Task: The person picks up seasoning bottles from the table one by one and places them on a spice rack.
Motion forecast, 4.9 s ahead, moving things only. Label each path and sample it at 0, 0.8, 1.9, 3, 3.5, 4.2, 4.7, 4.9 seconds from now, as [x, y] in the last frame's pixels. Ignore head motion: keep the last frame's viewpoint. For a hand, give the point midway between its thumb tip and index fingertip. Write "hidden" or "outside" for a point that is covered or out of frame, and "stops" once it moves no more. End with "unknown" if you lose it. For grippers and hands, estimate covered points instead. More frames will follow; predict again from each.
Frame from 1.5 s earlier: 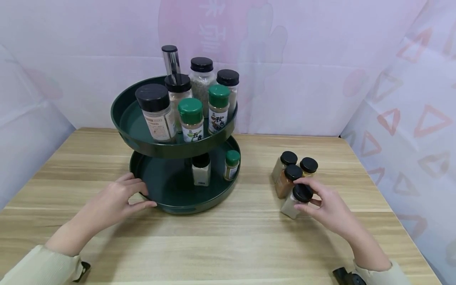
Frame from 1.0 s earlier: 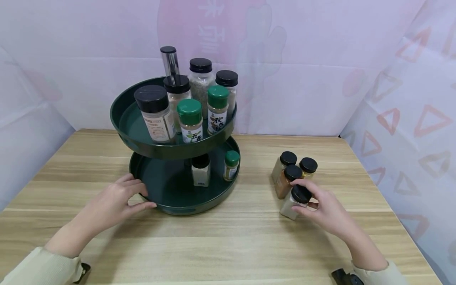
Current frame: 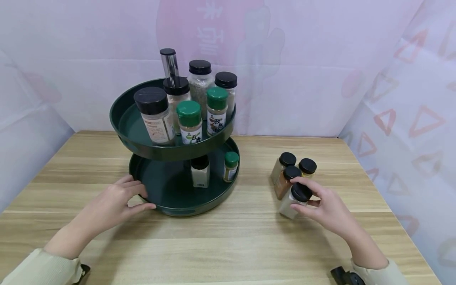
black-capped jar of white seasoning: [294, 201] [285, 195] [256, 182] [230, 169] [225, 171] stops
right hand: [284, 193] [274, 189] [244, 176] [221, 162] [214, 165] [213, 167] stops

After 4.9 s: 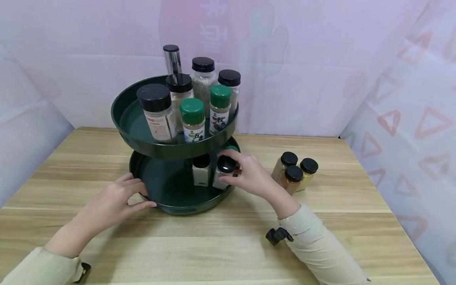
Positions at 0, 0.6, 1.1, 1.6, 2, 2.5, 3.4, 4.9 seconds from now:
right hand: [213, 166] [212, 168] [213, 168] [233, 162] [270, 156] [299, 156] [294, 168] [298, 171]

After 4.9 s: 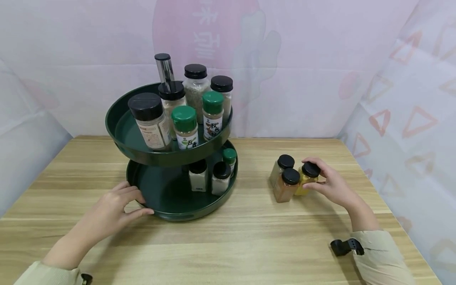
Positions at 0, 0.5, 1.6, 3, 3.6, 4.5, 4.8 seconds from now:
black-capped jar of yellow seasoning: [306, 178] [309, 173] [312, 149] [232, 172] [204, 184] [188, 185] [187, 183]
right hand: [295, 173] [299, 169] [305, 147] [225, 169] [194, 180] [176, 181] [175, 178]

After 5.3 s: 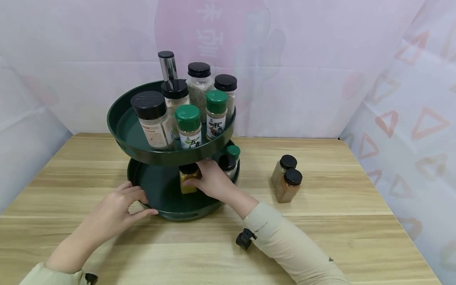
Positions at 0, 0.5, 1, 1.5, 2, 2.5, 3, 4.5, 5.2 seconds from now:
right hand: [179, 170] [181, 167] [183, 170] [194, 171] [222, 169] [272, 153] [291, 156] [281, 183] [279, 187]

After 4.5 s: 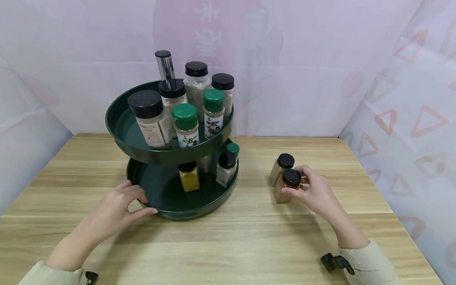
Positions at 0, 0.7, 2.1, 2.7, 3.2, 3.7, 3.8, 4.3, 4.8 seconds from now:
black-capped jar of reddish-brown seasoning: [287, 186] [287, 188] [261, 179] [225, 178] [201, 184] [189, 189] [188, 190] [185, 193] [183, 193]
right hand: [280, 182] [278, 186] [254, 179] [217, 176] [193, 180] [180, 186] [179, 188] [175, 191] [174, 192]

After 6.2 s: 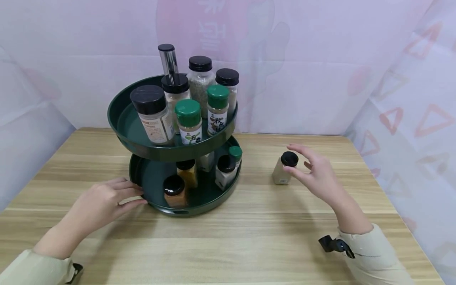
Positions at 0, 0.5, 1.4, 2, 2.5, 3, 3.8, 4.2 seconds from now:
black-capped jar of gray-beige seasoning: [284, 168] [284, 168] [285, 167] [285, 168] [289, 168] [289, 165] [250, 174] [218, 179]
right hand: [278, 158] [283, 159] [278, 161] [278, 163] [282, 162] [281, 161] [243, 171] [210, 176]

